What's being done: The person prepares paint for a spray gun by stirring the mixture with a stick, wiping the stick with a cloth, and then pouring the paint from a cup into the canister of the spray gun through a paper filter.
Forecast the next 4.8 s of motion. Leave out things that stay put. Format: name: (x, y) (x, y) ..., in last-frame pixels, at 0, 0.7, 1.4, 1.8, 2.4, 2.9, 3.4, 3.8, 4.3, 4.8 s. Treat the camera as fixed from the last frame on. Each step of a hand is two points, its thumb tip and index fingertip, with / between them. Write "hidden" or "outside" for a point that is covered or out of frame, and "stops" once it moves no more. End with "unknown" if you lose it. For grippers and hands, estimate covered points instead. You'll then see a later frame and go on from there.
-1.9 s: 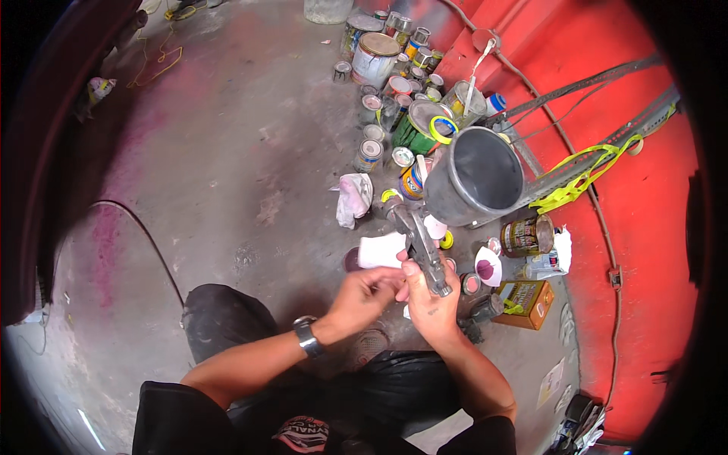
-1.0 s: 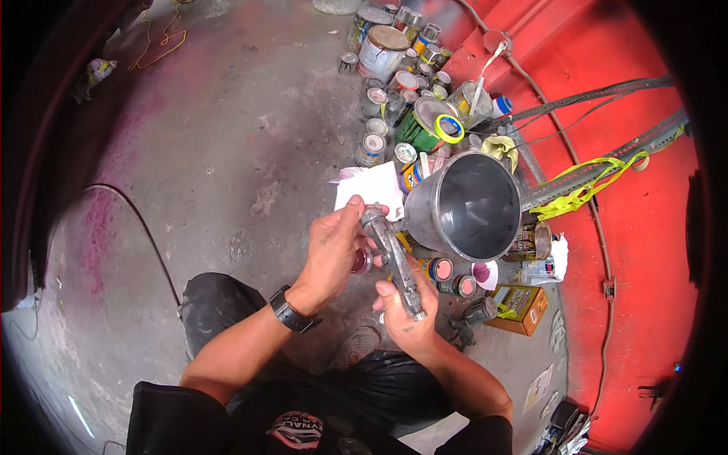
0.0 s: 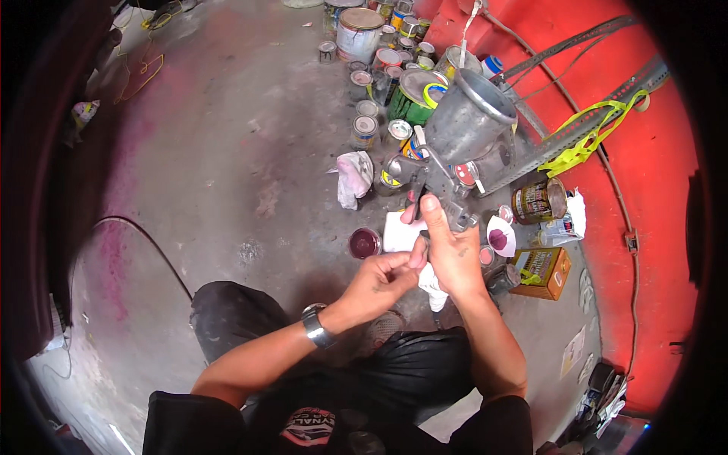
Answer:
metal spray gun with canister: (449, 165) (444, 170) (439, 172) (454, 169) (452, 176) (451, 176) (442, 177) (410, 171) (395, 160) (465, 169)
white paper cone filter: (400, 233) (401, 239) (400, 242) (404, 254) (397, 246) (382, 226) (321, 165) (349, 178) (352, 185) (322, 210)
left hand: (416, 267)/(424, 261) (417, 277)/(421, 272) (418, 280)/(421, 271) (423, 291)/(420, 282) (415, 281)/(413, 275) (401, 255)/(403, 252) (364, 217)/(350, 187) (403, 241)/(408, 217) (398, 243)/(406, 226) (328, 224)/(329, 247)
right hand: (427, 195)/(414, 205) (421, 200)/(406, 209) (418, 203)/(407, 212) (435, 202)/(427, 215) (427, 224)/(427, 225) (421, 228)/(424, 220) (411, 227)/(412, 221) (388, 240)/(389, 224) (384, 248)/(386, 237) (451, 195)/(434, 206)

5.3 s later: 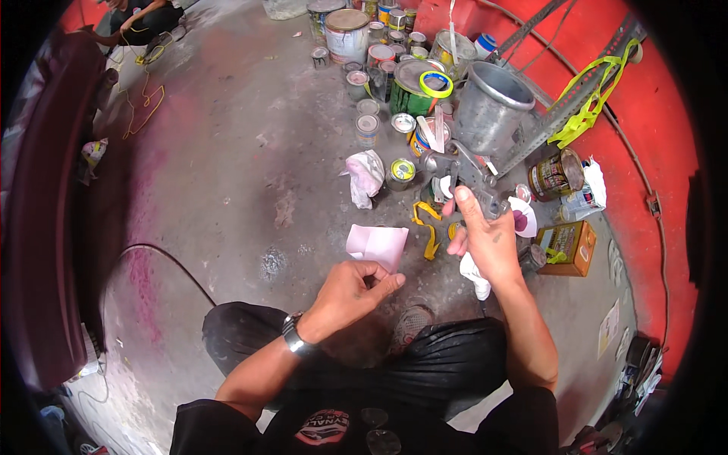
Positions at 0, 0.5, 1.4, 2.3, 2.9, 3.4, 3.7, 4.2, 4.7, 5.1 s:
metal spray gun with canister: (478, 151) (465, 155) (401, 175) (458, 157) (457, 145) (421, 175) (418, 168) (520, 186) (535, 249) (533, 240)
white paper cone filter: (377, 245) (342, 202) (327, 169) (376, 226) (345, 205) (282, 164) (281, 180) (328, 173) (317, 179) (324, 180)
left hand: (397, 278)/(387, 287) (377, 233)/(378, 230) (392, 233)/(390, 217) (420, 256)/(424, 258) (375, 211)/(368, 234) (325, 221)/(315, 237) (320, 192)/(323, 193) (312, 207)/(292, 245) (304, 199)/(286, 159) (322, 203)/(315, 179)
right hand: (458, 186)/(450, 199) (442, 200)/(435, 207) (394, 236)/(399, 225) (444, 220)/(434, 211) (431, 185)/(415, 179) (414, 234)/(416, 204) (412, 224)/(405, 211) (507, 226)/(500, 229) (515, 270)/(510, 268) (516, 263)/(510, 260)

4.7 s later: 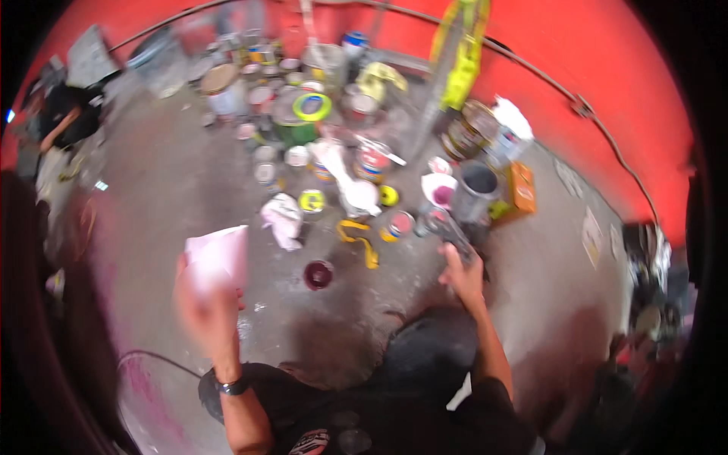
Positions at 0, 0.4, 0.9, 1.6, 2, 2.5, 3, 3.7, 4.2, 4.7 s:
white paper cone filter: (217, 257) (221, 256) (221, 285) (242, 282) (266, 277) (263, 261) (258, 261) (258, 259) (250, 259) (242, 259)
left hand: (214, 279)/(188, 251) (227, 276)/(216, 258) (190, 286)/(208, 297) (247, 286)/(241, 283) (261, 285)/(260, 282) (262, 279)/(268, 274) stops
right hand: (449, 245)/(448, 244) (447, 238)/(443, 237) (438, 245)/(452, 229) (443, 240)/(461, 231) (445, 241)/(465, 235) (445, 242)/(466, 241) (454, 242)/(463, 245) stops

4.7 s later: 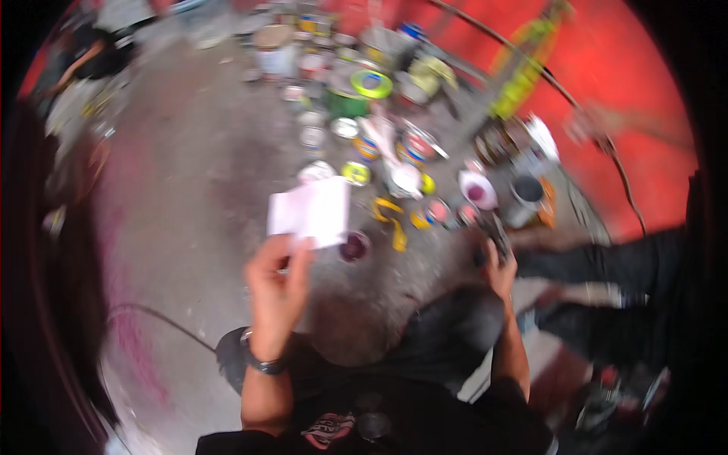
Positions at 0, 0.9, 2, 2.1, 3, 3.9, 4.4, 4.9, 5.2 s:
metal spray gun with canister: (510, 216) (497, 247) (514, 212) (515, 212) (513, 211) (306, 222) (241, 274) (242, 262) (250, 261)
white paper cone filter: (309, 213) (326, 212) (317, 211) (318, 210) (345, 223) (428, 352) (420, 318) (411, 315) (407, 310)
left hand: (307, 243)/(307, 245) (314, 234)/(316, 242) (308, 237)/(310, 241) (312, 238)/(312, 239) (331, 244)/(328, 224) outside/(478, 362) (440, 385)/(432, 323) (434, 378)/(426, 321) (430, 371)/(423, 316)
right hand: (490, 241)/(490, 239) (477, 265)/(492, 252) (503, 235)/(512, 235) (505, 237)/(514, 237) (515, 235)/(521, 235) (336, 241)/(331, 257) (265, 281)/(273, 301) (264, 278)/(273, 293) (271, 290)/(280, 292)

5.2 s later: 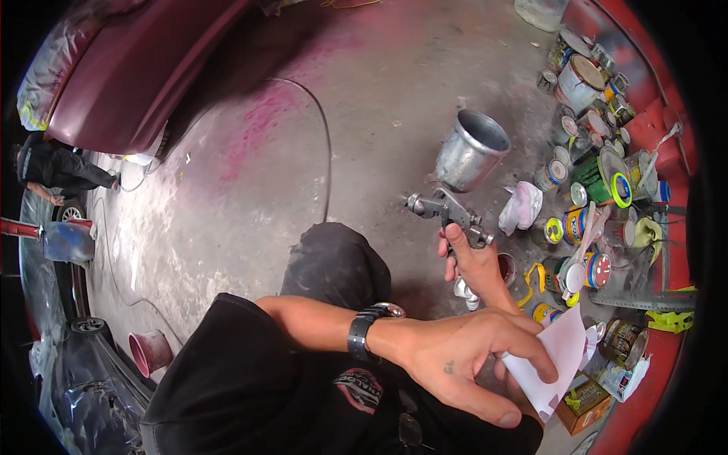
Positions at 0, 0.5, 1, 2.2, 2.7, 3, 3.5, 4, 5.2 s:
metal spray gun with canister: (458, 185) (472, 195) (487, 172) (482, 197) (477, 210) (474, 240) (490, 253) stops
white paper cone filter: (549, 359) (552, 351) (558, 252) (520, 139) (494, 153) (505, 175) stops
left hand: (503, 419)/(546, 376) (507, 412)/(550, 367) (516, 295)/(547, 255) (498, 196)/(513, 121) (485, 204)/(486, 177) (485, 209)/(488, 187) (485, 212)/(488, 185) (485, 209)/(491, 180) (487, 203)/(492, 177)
right hand: (451, 222)/(441, 231) (449, 240)/(454, 246) (457, 246)/(463, 232) (459, 238)/(475, 212) (450, 246)/(463, 223) (447, 261)/(472, 226) (531, 286)/(557, 256) (477, 299)/(519, 277) (484, 279)/(519, 263)

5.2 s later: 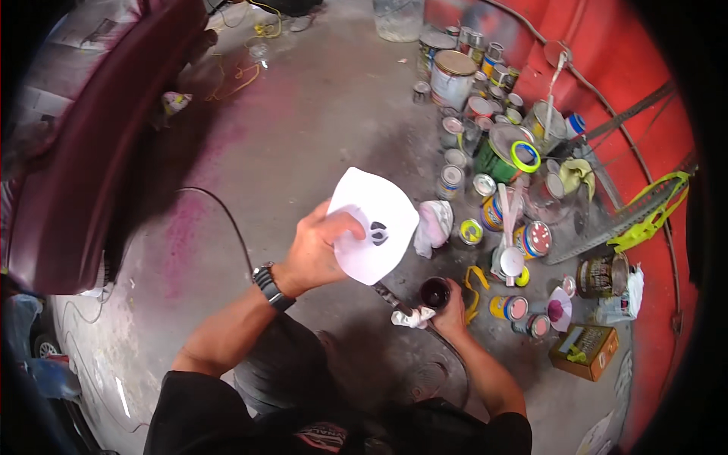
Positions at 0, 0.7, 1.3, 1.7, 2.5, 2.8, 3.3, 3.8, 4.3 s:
metal spray gun with canister: (387, 295) (388, 290) (404, 295) (419, 300) stops
white paper cone filter: (372, 224) (386, 223) (421, 226) (429, 235) (440, 237) stops
clear plastic cup of maroon paint: (435, 293) (461, 281) (505, 272) (519, 258) (498, 235) (487, 237) (483, 238) (485, 237) (480, 225)
left hand: (367, 256)/(358, 234) (379, 255)/(373, 233) (405, 256)/(397, 234) (417, 266)/(412, 243) (425, 267)/(424, 234) (431, 264)/(431, 224) (438, 266)/(438, 217) (440, 268)/(441, 208) (440, 269)/(440, 205)
right hand: (423, 306)/(450, 276) (446, 293)/(479, 261) (486, 288)/(526, 241) (495, 277)/(535, 222) (498, 257)/(520, 192) (498, 258)/(515, 197) (505, 260)/(518, 193) (513, 249)/(518, 200) (513, 238)/(511, 189)

